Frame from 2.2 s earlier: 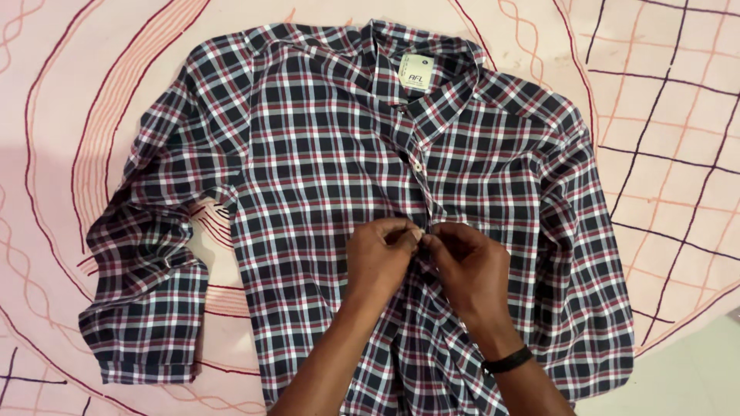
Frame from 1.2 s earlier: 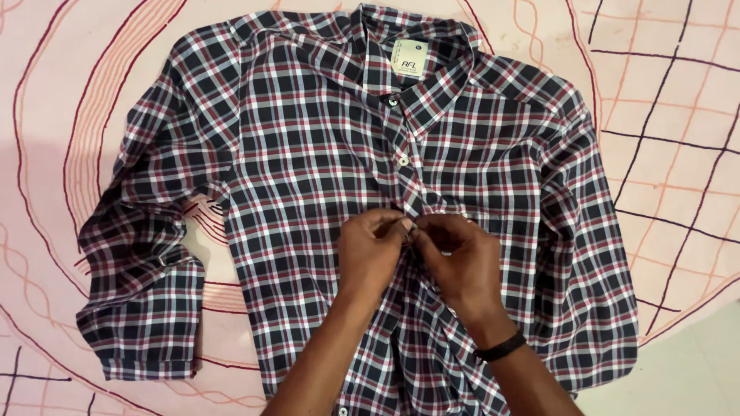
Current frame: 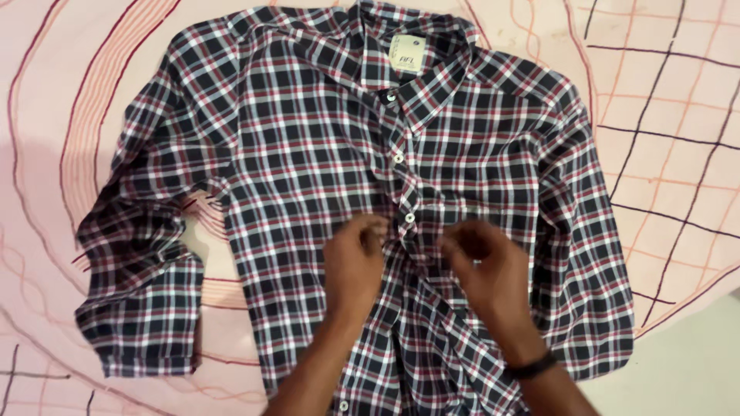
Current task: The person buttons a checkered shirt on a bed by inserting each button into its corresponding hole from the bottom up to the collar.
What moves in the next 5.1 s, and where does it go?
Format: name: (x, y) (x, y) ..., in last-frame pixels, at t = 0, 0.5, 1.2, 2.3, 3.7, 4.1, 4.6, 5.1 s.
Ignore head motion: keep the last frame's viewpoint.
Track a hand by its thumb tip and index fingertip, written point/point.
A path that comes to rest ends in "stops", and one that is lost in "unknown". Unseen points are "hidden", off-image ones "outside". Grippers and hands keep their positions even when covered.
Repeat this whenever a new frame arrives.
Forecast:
left hand: (379, 236)/(385, 226) (393, 255)/(389, 242) (408, 277)/(400, 274) (410, 275)/(409, 267) (414, 274)/(412, 267) (412, 274)/(411, 268) (408, 274)/(401, 268) (411, 279)/(414, 275)
right hand: (437, 246)/(442, 234) (431, 256)/(425, 261) (431, 273)/(427, 282) (422, 273)/(424, 265) (419, 280)/(424, 268) (423, 281)/(425, 267) (419, 286)/(423, 272) (423, 291)/(434, 269)

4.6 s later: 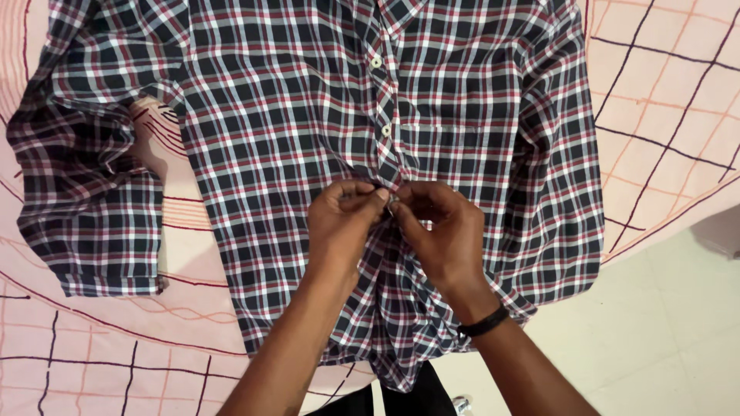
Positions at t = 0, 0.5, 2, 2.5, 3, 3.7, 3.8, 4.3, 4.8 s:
left hand: (383, 195)/(376, 189) (387, 201)/(390, 198) (394, 196)/(395, 193) (402, 196)/(408, 189) (400, 200)/(384, 195) (403, 200)/(383, 199) (403, 196)/(383, 197) (404, 190)/(386, 196) (402, 192)/(378, 199)
right hand: (395, 206)/(400, 191) (399, 212)/(412, 186) (404, 204)/(400, 208) (413, 203)/(423, 195) (420, 204)/(415, 205) (434, 196)/(423, 199) (430, 199)/(422, 201) (422, 200)/(418, 196) (419, 200)/(417, 192)

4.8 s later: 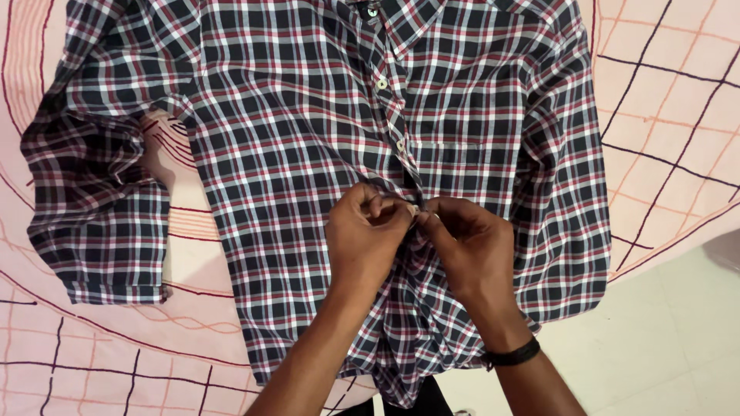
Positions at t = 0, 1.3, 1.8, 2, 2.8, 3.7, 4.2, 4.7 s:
dark checkered long-sleeve shirt: (376, 155) (374, 151) (375, 150) (373, 146) (379, 150) (371, 141) (361, 141) (364, 144)
left hand: (407, 207)/(383, 215) (399, 199)/(373, 199) (397, 201)/(369, 196) (396, 199)/(382, 198) (368, 242)/(372, 236) (413, 263)/(412, 258) (403, 252)/(408, 245) (405, 268)/(406, 261)
right hand: (424, 215)/(422, 207) (411, 214)/(415, 201) (411, 215)/(414, 201) (413, 213)/(416, 202) (447, 238)/(457, 221) (434, 265)/(432, 262) (423, 251)/(422, 258) (418, 269)/(426, 260)

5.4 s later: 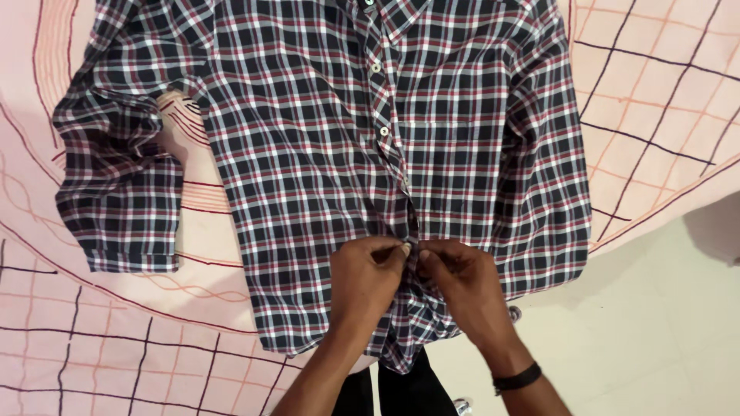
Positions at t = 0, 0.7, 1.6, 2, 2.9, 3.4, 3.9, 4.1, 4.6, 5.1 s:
left hand: (405, 249)/(405, 246) (402, 243)/(409, 244) (402, 271)/(395, 274) (404, 281)/(400, 280) (400, 276)/(394, 281) (405, 273)/(398, 283) (393, 261)/(395, 269) (393, 261)/(395, 268) (389, 271)/(382, 254) (394, 260)/(376, 254)
right hand: (423, 258)/(417, 251) (416, 245)/(411, 248) (445, 273)/(444, 273) (427, 280)/(430, 277) (418, 287)/(413, 278) (412, 281)/(414, 269) (405, 275)/(406, 263) stops

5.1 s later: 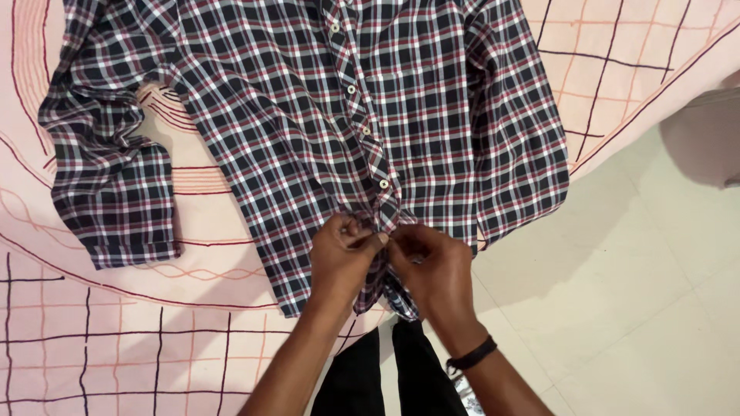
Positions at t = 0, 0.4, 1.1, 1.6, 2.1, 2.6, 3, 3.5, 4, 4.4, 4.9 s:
dark checkered long-sleeve shirt: (334, 104) (334, 110) (364, 140) (363, 145) (373, 182) (373, 203) (349, 208) (349, 208) (345, 165) (350, 120) (351, 75)
left hand: (383, 235)/(365, 231) (366, 231)/(355, 228) (397, 297)/(361, 273) (393, 317)/(391, 322) (392, 344)/(392, 344) (334, 364)/(323, 353) (366, 367)/(340, 353) (376, 380)/(370, 370) (359, 274)/(352, 265) (365, 269)/(364, 268) (368, 251)/(363, 244)
right hand: (392, 248)/(393, 239) (411, 237)/(410, 233) (442, 287)/(482, 274) (469, 302)/(458, 309) (453, 388)/(451, 374) outside (433, 409)/(430, 397) (424, 388)/(420, 378) (388, 290)/(382, 282) (381, 274)/(379, 267) (380, 252)/(377, 246)

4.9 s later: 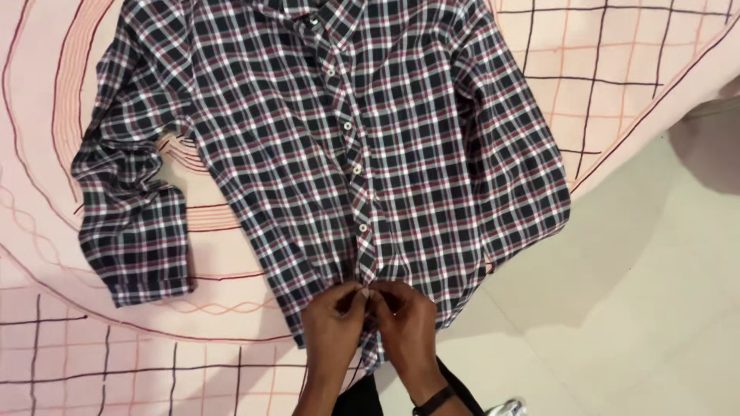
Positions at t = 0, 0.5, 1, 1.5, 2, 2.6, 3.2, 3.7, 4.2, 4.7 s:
dark checkered long-sleeve shirt: (334, 139) (342, 138) (330, 138) (331, 132) (325, 137) (309, 118) (309, 118) (290, 73) (308, 83) (301, 88)
left hand: (363, 292)/(359, 285) (357, 239)/(351, 234) (361, 236)/(366, 246) (359, 231)/(358, 229) (360, 241)/(360, 240) (318, 177)/(316, 169) outside outside outside (307, 8)/(301, 18)
right hand: (372, 293)/(372, 287) (389, 239)/(388, 233) (369, 241)/(367, 237) (365, 235)/(368, 230) (371, 227)/(377, 216) (359, 195)/(361, 192) (341, 47)/(352, 40) outside (326, 11)/(330, 9) outside/(306, 7)

